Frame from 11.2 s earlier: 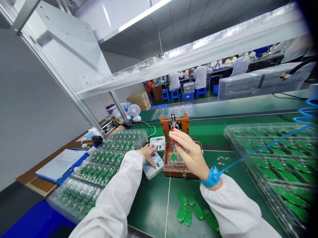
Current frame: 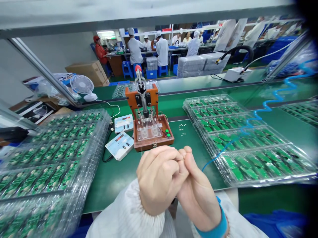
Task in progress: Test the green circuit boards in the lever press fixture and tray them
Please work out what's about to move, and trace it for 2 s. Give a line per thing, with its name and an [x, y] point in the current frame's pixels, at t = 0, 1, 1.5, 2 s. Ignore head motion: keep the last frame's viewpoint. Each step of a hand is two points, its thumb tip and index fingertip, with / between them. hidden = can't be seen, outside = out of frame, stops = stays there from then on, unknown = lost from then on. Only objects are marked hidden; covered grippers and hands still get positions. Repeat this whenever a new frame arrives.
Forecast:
left hand: [176, 156]/[176, 174] [173, 155]/[171, 167] [171, 158]/[167, 166] [172, 151]/[176, 154]
right hand: [189, 153]/[186, 152] [178, 149]/[181, 147] [184, 142]/[186, 138] [184, 148]/[184, 144]

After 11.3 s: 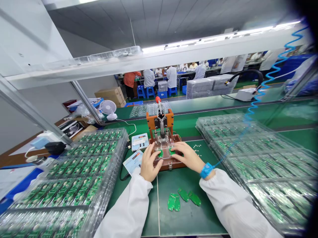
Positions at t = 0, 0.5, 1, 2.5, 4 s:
red-handled press lever: [158, 100] [158, 100] [158, 100] [161, 129] [165, 129]
left hand: [159, 158]/[159, 152] [151, 157]/[151, 150] [164, 167]/[167, 165] [175, 175]/[175, 174] [141, 167]/[139, 144]
right hand: [173, 155]/[171, 152] [171, 155]/[170, 153] [180, 137]/[176, 137] [167, 140]/[159, 133] [167, 140]/[161, 131]

